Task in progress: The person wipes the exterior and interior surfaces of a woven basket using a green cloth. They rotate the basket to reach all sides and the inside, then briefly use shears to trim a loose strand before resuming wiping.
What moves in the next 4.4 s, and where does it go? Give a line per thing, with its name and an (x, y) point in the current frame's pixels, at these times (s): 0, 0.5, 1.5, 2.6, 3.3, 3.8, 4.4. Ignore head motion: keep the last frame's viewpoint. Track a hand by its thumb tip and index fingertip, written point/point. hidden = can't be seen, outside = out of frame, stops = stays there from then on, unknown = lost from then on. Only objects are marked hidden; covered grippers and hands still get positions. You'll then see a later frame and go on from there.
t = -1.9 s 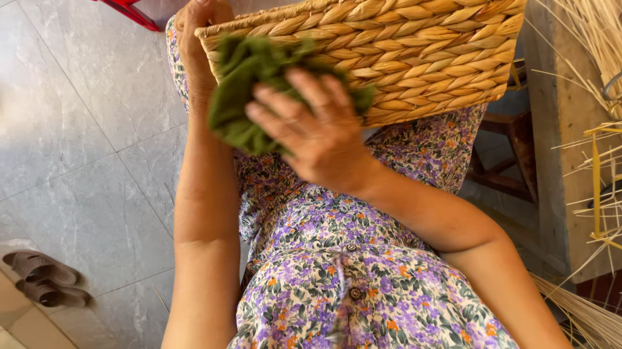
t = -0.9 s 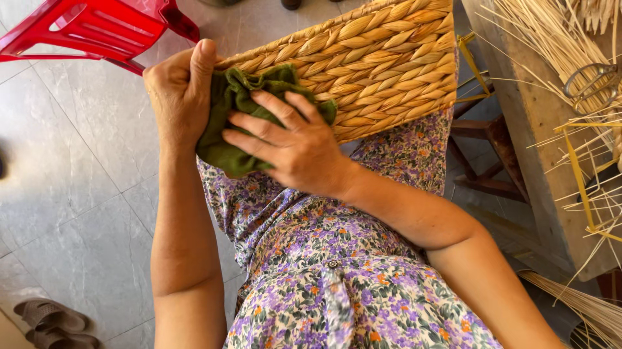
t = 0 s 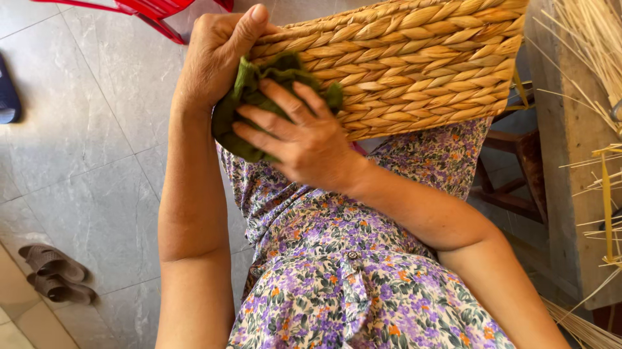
rectangular woven basket: (381, 70) (376, 71) (383, 75) (379, 68) (370, 71) (374, 71) (365, 81)
green cloth: (272, 105) (475, 54) (399, 69) (289, 100) (446, 53) (298, 102) (370, 87)
left hand: (254, 16)/(278, 32) (265, 7)/(264, 32) (257, 12)/(279, 35) (249, 10)/(262, 45) (256, 10)/(264, 38) (253, 15)/(262, 43) (247, 18)/(255, 40)
right hand: (272, 147)/(243, 128) (443, 103)/(448, 66) (367, 121)/(366, 81) (281, 149)/(260, 115) (409, 97)/(410, 68) (313, 149)/(281, 121) (352, 137)/(335, 106)

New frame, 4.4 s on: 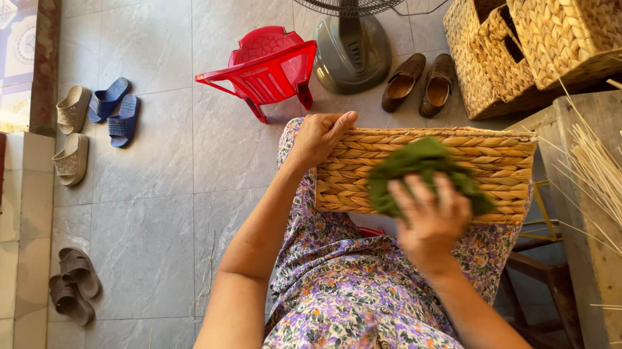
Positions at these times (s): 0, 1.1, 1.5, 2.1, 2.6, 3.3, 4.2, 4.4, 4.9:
green cloth: (426, 179) (360, 176) (443, 175) (353, 184) (501, 180) (424, 167) (412, 173) (518, 176) (517, 192)
left hand: (353, 115)/(349, 127) (351, 116)/(348, 129) (351, 117)/(348, 128) (351, 118)/(349, 130) (360, 118)/(354, 129) (353, 117)/(352, 129) (354, 117)/(347, 125) (363, 116)/(357, 123) (537, 136)/(507, 138)
right hand: (401, 214)/(396, 186) (346, 214)/(335, 182) (448, 196)/(441, 180) (342, 215)/(329, 192) (486, 205)/(492, 185) (425, 189)/(416, 173) (416, 193)/(402, 179) (509, 196)/(515, 174) (524, 200)/(534, 185)

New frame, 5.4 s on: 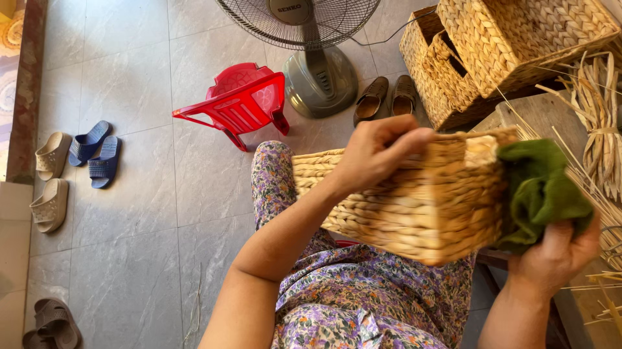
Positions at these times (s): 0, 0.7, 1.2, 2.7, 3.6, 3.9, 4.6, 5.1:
rectangular woven basket: (413, 194) (387, 195) (387, 196) (384, 193) (386, 192) (395, 196) (390, 191) (381, 193)
green cloth: (539, 194) (334, 190) (446, 196) (340, 200) (343, 207) (430, 203) (337, 211) (426, 191)
left hand: (421, 137)/(416, 150) (342, 149)/(333, 166) (329, 150)/(318, 169) (330, 145)/(326, 163) (331, 143)/(329, 159) (334, 146)/(327, 163) (331, 144)/(328, 160) (330, 142)/(327, 162)
right hand: (551, 209)/(554, 196) (324, 236)/(313, 205) (447, 215)/(443, 190) (349, 229)/(333, 209) (327, 239)/(311, 219) (421, 228)/(417, 209) (332, 241)/(311, 223) (407, 220)/(417, 195)

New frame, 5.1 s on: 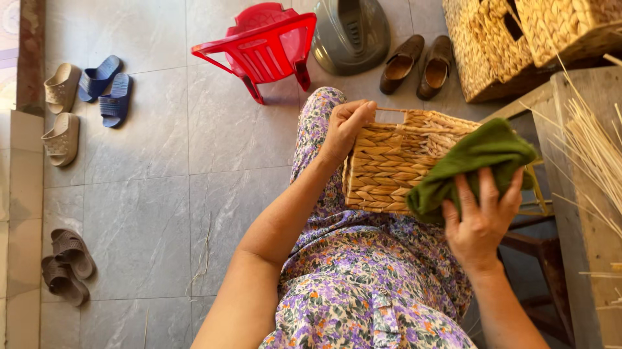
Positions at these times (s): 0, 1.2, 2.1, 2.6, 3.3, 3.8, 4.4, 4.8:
green cloth: (470, 169) (374, 177) (376, 179) (483, 173) (392, 174) (419, 178) (463, 174) (384, 180)
right hand: (442, 198)/(459, 172) (342, 208)/(331, 180) (340, 210)/(330, 180) (464, 195)/(481, 171) (372, 203)/(363, 176) (387, 204)/(387, 177) (442, 204)/(443, 181) (352, 212)/(344, 184)

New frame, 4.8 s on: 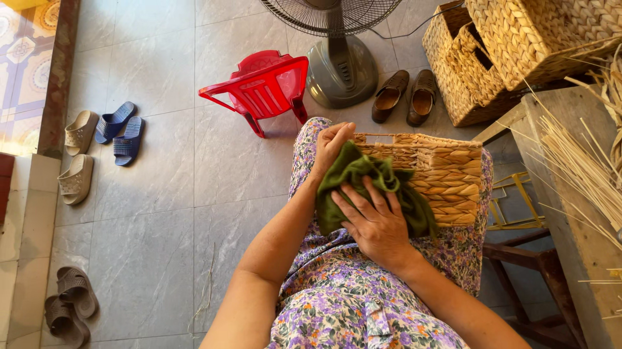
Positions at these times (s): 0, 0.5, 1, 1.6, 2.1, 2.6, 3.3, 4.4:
rectangular woven basket: (408, 180) (411, 178) (410, 179) (408, 178) (410, 178) (413, 178) (383, 184) (407, 168)
green cloth: (373, 192) (448, 184) (382, 191) (379, 199) (454, 190) (465, 189) (484, 202) (536, 165)
left hand: (350, 124)/(348, 142) (356, 124)/(351, 143) (351, 126)/(350, 144) (350, 124)/(348, 142) (354, 127)/(350, 145) (392, 131)/(381, 135) (402, 150)/(388, 155) (326, 103)/(339, 91)
right hand: (346, 223)/(336, 197) (430, 212)/(436, 187) (364, 222)/(352, 195) (350, 231)/(339, 206) (444, 207)/(455, 193) (467, 201)/(485, 186) (509, 205)/(493, 183) (536, 161)/(532, 151)

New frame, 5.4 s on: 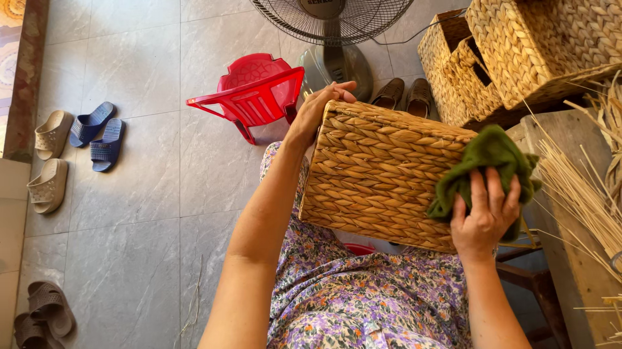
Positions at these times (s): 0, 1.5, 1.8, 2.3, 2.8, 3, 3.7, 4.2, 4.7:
green cloth: (486, 180) (361, 166) (433, 193) (416, 198) (397, 202) (462, 214) (383, 188) (428, 184) (445, 161)
right hand: (456, 190)/(472, 170) (328, 192)/(317, 172) (408, 211)/(411, 194) (377, 215)/(378, 202) (375, 227)/(367, 212) (431, 237)/(431, 222) (365, 211)/(357, 189) (384, 189)/(390, 166) (407, 174)/(421, 146)

